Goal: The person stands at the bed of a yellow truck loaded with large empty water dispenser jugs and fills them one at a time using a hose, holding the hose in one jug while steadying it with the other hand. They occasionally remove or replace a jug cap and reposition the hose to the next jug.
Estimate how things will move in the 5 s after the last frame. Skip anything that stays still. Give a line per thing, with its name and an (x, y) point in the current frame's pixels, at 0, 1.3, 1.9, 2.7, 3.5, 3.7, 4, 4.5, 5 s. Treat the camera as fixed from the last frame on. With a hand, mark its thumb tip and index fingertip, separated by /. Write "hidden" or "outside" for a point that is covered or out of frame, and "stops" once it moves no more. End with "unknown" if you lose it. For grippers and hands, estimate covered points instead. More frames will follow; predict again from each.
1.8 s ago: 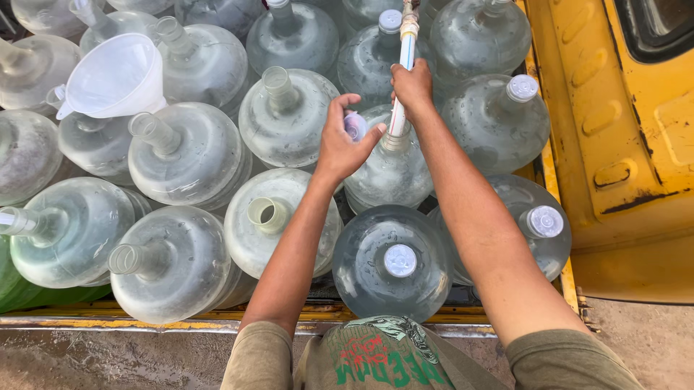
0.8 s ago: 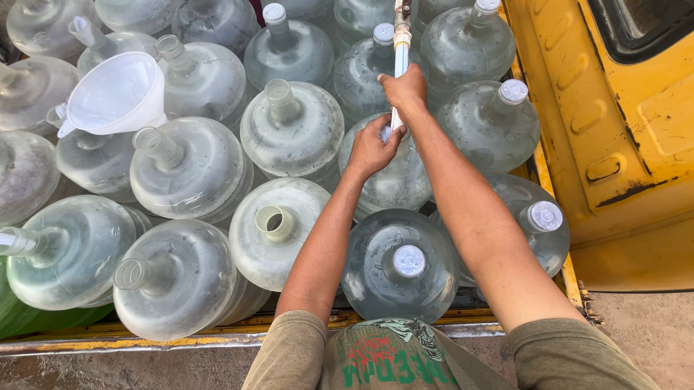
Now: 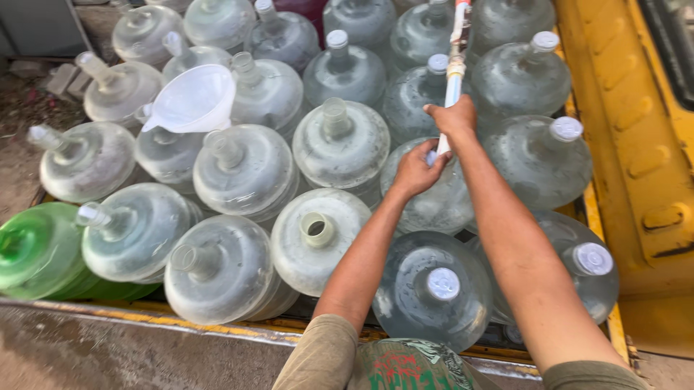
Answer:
orange hose with white nozzle: (453, 87) (455, 86) (455, 88) (457, 89) (461, 92) (461, 92) (458, 90) (457, 92) (456, 102)
pale lavender jug cap: (432, 158) (434, 158) (430, 157) (374, 138) (364, 120) (361, 114) (357, 117) (366, 124) (371, 135)
left hand: (450, 154)/(443, 142) (452, 157)/(446, 145) (449, 150)/(444, 141) (388, 135)/(373, 130) (390, 122)/(394, 125) (345, 93)/(370, 99) (341, 98)/(364, 102) (351, 102)/(375, 109) (361, 114)/(382, 120)
right hand: (425, 105)/(451, 102) (437, 102)/(443, 107) (433, 105)/(448, 105) (434, 106)/(451, 107) (439, 110)/(457, 107) (439, 106)/(453, 107) (436, 105)/(451, 106) (440, 108)/(449, 110) (433, 117)/(447, 117)

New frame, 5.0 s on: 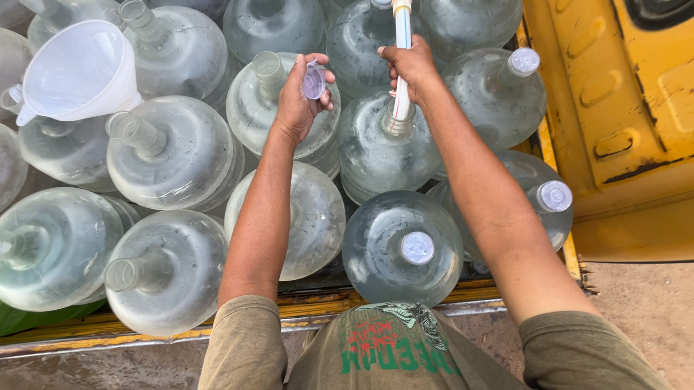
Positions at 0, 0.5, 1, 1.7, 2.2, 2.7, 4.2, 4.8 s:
orange hose with white nozzle: (403, 29) (425, 2) (380, 48) (323, 85) (317, 96) (316, 108) (351, 81) (327, 81)
pale lavender jug cap: (313, 81) (243, 90) (117, 303) (386, 149) hidden hidden (398, 117) (398, 117)
left hand: (297, 57)/(323, 61) (220, 66)/(250, 59) (89, 300)/(119, 270) (414, 145)/(396, 115) (451, 100)/(441, 78) (449, 98)/(441, 82) (352, 142)/(341, 129) (331, 137)/(317, 134)
right hand: (380, 50)/(395, 47) (402, 14)/(414, 11) outside (298, 111)/(319, 103) (288, 124)/(309, 114) (287, 137)/(308, 128) (343, 95)/(346, 96) (349, 128)/(339, 125)

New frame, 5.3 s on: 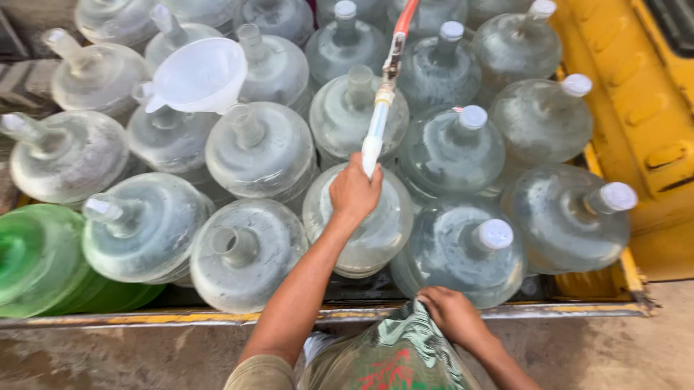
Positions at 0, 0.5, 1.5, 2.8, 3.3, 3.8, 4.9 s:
orange hose with white nozzle: (380, 117) (382, 126) (385, 133) (380, 136) (374, 105) (372, 105) (393, 107)
left hand: (379, 169)/(364, 162) (380, 176)/(366, 169) (386, 212)/(373, 198) (381, 200)/(367, 190) (372, 176)/(358, 163) (372, 171)/(359, 157) (396, 172)/(376, 146)
right hand: (425, 305)/(420, 297) (443, 56)/(436, 61) outside (397, 15)/(411, 4) (361, 123)/(368, 120) (344, 122)/(365, 118) (375, 127)/(383, 132)

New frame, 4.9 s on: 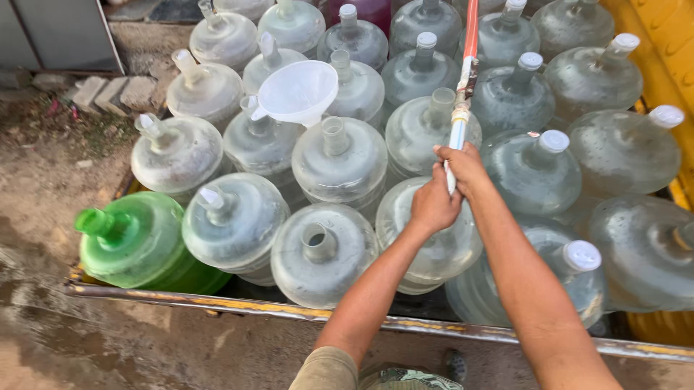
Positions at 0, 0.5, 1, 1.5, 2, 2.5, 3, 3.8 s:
left hand: (458, 192)/(438, 165) (443, 188)/(427, 160) (446, 190)/(430, 161) (452, 189)/(435, 161) (451, 189)/(433, 162) (417, 163)/(398, 129) (362, 194)/(378, 193) (290, 117)/(294, 114)
right hand: (436, 149)/(443, 154) (418, 143)/(431, 149) (421, 146)/(432, 152) (426, 146)/(439, 149) (425, 146)/(436, 151) (430, 144)/(437, 152) (429, 144)/(437, 152) (436, 146)/(444, 152)

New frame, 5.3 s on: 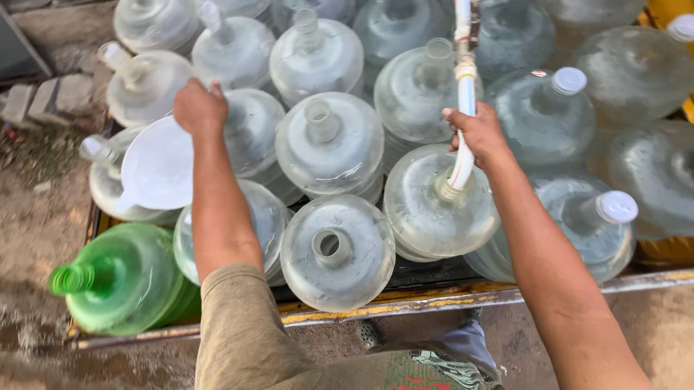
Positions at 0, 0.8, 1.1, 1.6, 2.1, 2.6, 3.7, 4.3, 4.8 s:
orange hose with white nozzle: (466, 92) (436, 96) (424, 95) (417, 93) (422, 86) (421, 89) (429, 88) stops
pale lavender jug cap: hidden (413, 323) (430, 342) (395, 272) (408, 164) (408, 175) (380, 185) (402, 165) (417, 172)
left hand: (218, 81)/(202, 90) (426, 329)/(424, 316) (449, 347)/(445, 341) (411, 267)/(403, 258) (434, 157)/(412, 145) (432, 167)/(414, 155) (334, 177)/(384, 128) (424, 154)/(405, 150) (443, 165)/(425, 153)
right hand: (446, 113)/(452, 117) (414, 117)/(423, 123) (401, 116)/(419, 118) (394, 113)/(411, 116) (402, 103)/(413, 110) (401, 106)/(414, 108) (409, 109)/(417, 113) (413, 106)/(421, 111) (415, 104)/(422, 111)

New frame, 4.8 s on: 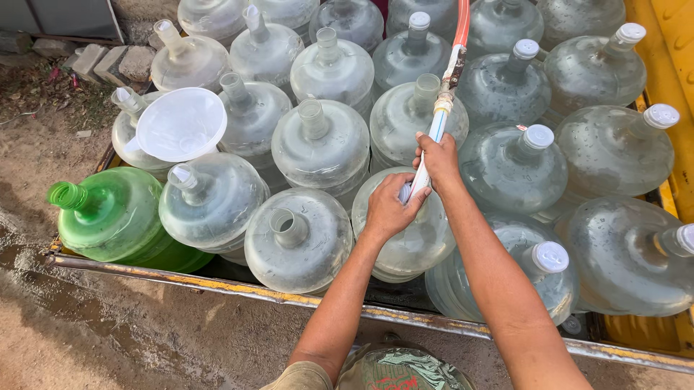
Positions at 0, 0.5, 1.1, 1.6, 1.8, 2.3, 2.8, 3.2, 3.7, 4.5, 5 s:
pale lavender jug cap: (404, 194) (406, 193) (405, 191) (405, 190) (405, 190) (403, 190) (404, 191) (388, 186) (378, 175) (358, 174) (396, 198)
left hand: (427, 192)/(415, 178) (427, 189)/(416, 176) (427, 189)/(416, 175) (424, 189)/(414, 174) (425, 189)/(414, 175) (425, 188)/(413, 175) (424, 188)/(413, 174) (395, 174)/(398, 164) (354, 155)/(387, 152) (332, 152)/(356, 157) (418, 197)/(404, 186)
right hand: (420, 134)/(426, 142) (419, 131)/(426, 139) (419, 131)/(427, 139) (416, 130)/(424, 137) (417, 130)/(425, 138) (415, 130)/(422, 137) (415, 130)/(424, 137) (416, 130)/(425, 137) (415, 130)/(423, 137) (419, 133)/(429, 139) (434, 137)/(438, 142)

